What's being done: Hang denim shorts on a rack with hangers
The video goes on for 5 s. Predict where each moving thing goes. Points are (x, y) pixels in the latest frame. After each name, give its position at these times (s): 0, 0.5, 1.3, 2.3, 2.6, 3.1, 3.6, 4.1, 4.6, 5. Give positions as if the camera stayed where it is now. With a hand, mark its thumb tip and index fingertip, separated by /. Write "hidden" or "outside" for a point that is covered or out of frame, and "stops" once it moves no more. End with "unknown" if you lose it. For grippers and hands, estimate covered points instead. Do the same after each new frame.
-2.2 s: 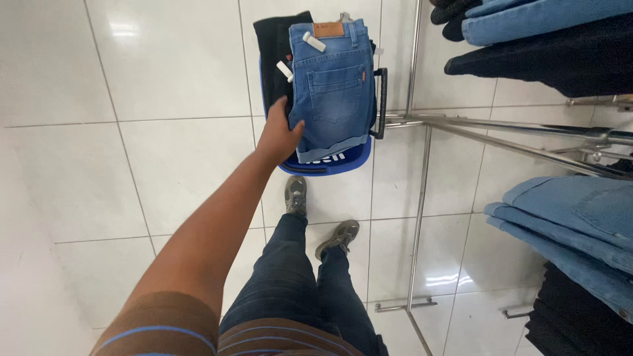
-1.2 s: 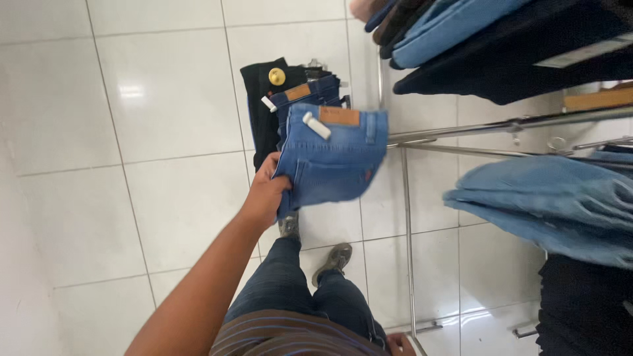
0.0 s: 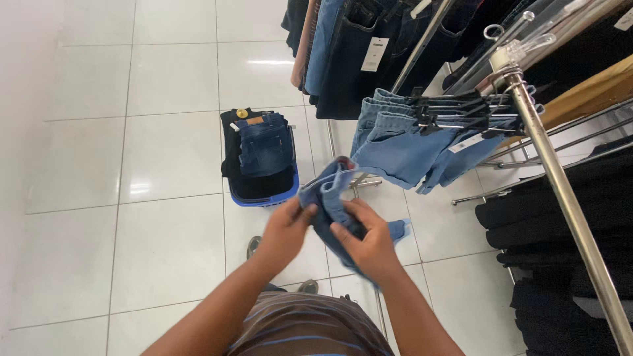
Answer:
light blue denim shorts: (338, 213) (326, 209) (278, 210) (244, 96) (260, 196) (259, 86) (244, 218) (227, 82) (248, 233) (314, 231)
left hand: (314, 202)/(319, 200) (234, 168)/(245, 171) (228, 195)/(223, 178) (151, 96)/(168, 94) (180, 189)/(193, 186) (134, 97)/(156, 92) (161, 165)/(186, 159) (131, 127)/(151, 124) (187, 189)/(208, 173) (251, 195)/(260, 199)
right hand: (326, 226)/(333, 209) (425, 219)/(450, 190) (341, 200)/(348, 219) (333, 119)/(304, 106) (337, 207)/(324, 206) (338, 135)/(307, 114) (325, 175)/(301, 170) (331, 147)/(302, 137) (338, 210)/(327, 195) (376, 278)/(372, 267)

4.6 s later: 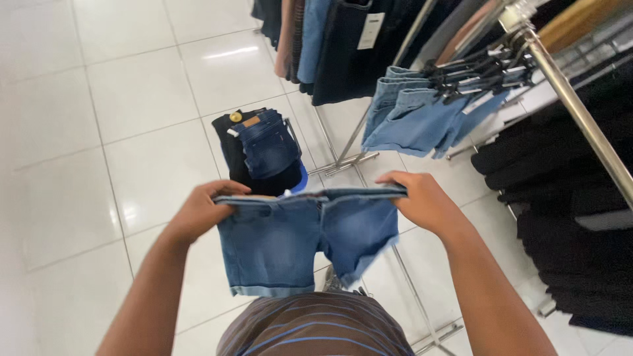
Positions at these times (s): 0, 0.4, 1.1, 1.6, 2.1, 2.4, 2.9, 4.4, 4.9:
light blue denim shorts: (309, 235) (368, 217) (439, 208) (374, 181) (374, 162) (372, 148) (371, 158) (489, 189) (503, 208)
metal hanger with black clips: hidden hidden hidden hidden (494, 78) (491, 79) (497, 97) (550, 209) (556, 217)
left hand: (233, 209)/(248, 188) (296, 199)/(302, 200) (376, 189)/(380, 189) (357, 184)/(374, 175) (354, 154)/(375, 154) (354, 147)/(372, 141) (368, 145)/(381, 143) (480, 182)/(506, 181) (501, 199)/(524, 199)
right hand: (391, 193)/(375, 181) (440, 245)/(434, 236) (526, 237)/(524, 224) (497, 153)/(486, 142) (447, 114)/(456, 86) (450, 118)/(455, 85) (449, 130)/(451, 103) (539, 206)/(537, 197) (538, 214)/(545, 204)

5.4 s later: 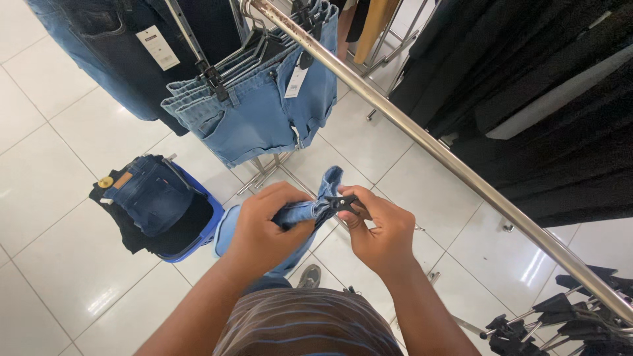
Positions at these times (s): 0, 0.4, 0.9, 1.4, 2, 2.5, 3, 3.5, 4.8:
light blue denim shorts: (295, 218) (298, 221) (283, 228) (254, 245) (237, 215) (228, 237) (315, 280) (177, 309) (109, 333)
metal hanger with black clips: (346, 207) (343, 213) (315, 195) (300, 228) (278, 190) (236, 205) (233, 247) (103, 277) (36, 310)
left hand: (311, 213)/(312, 204) (311, 215)/(314, 208) (260, 200)/(259, 191) (211, 215)/(209, 206) (135, 187)/(135, 207) (126, 205)/(134, 198) (218, 257)/(241, 224) (148, 277)/(150, 241) (50, 316)/(101, 273)
right hand: (337, 211)/(345, 195) (324, 218)/(332, 200) (378, 229)/(370, 222) (305, 269)/(311, 186) (342, 217)/(359, 211) (323, 242)/(339, 231) (244, 249)/(248, 246) (199, 290)/(193, 298) (126, 302)/(120, 302)

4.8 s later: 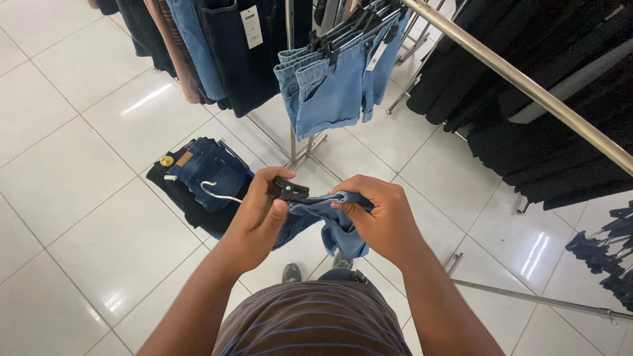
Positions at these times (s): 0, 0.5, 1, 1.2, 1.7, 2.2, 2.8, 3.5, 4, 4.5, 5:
light blue denim shorts: (321, 218) (325, 216) (325, 216) (324, 224) (333, 217) (326, 220) (319, 227) (320, 229) (332, 221) (327, 195) (304, 202)
metal hanger with black clips: (262, 200) (272, 184) (282, 184) (281, 188) (282, 192) (280, 190) (278, 188) (283, 189) (289, 194) (295, 172) (308, 175)
left hand: (281, 201)/(291, 181) (293, 184)/(295, 165) (311, 177)/(312, 161) (310, 181)/(312, 157) (318, 193)/(315, 173) (311, 194)/(313, 179) (309, 192)/(309, 175) (307, 187)/(313, 174) (314, 201)/(306, 159) (266, 215)/(234, 179) (226, 198)/(228, 203)
right hand: (334, 193)/(329, 193) (332, 190)/(329, 189) (325, 188)/(323, 189) (327, 191)/(330, 190) (334, 186)/(334, 190) (328, 196)/(334, 194) (321, 192)/(322, 192) (323, 189)/(330, 197) (331, 186)/(332, 180) (370, 178)/(368, 173) (408, 160)/(411, 162)

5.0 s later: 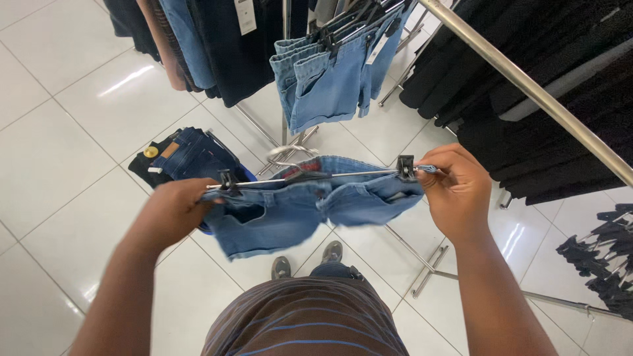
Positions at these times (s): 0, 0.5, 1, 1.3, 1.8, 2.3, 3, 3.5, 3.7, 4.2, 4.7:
light blue denim shorts: (302, 206) (318, 195) (316, 189) (304, 185) (269, 235) (296, 212) (268, 219) (259, 209) (280, 203) (328, 208) (376, 231)
metal hanger with black clips: (307, 177) (312, 169) (304, 161) (314, 168) (320, 175) (323, 204) (331, 187) (317, 173) (304, 159) (291, 193) (314, 195)
left hand: (217, 198)/(219, 203) (197, 191)/(190, 204) (200, 177)/(207, 178) (186, 164)/(201, 157) (297, 199)/(301, 187) (282, 210)/(290, 197) (265, 184)/(271, 177) (194, 151)/(209, 151) (182, 151)/(195, 155) (272, 207)/(267, 168) (310, 198)/(308, 193)
right hand: (413, 165)/(415, 167) (453, 162)/(450, 168) (466, 157)/(455, 162) (451, 154)/(442, 159) (333, 199)/(337, 162) (304, 211)/(305, 183) (376, 198)/(375, 194) (372, 199)/(368, 195) (397, 193)/(394, 195) (372, 211)/(375, 209) (412, 195)/(409, 198)

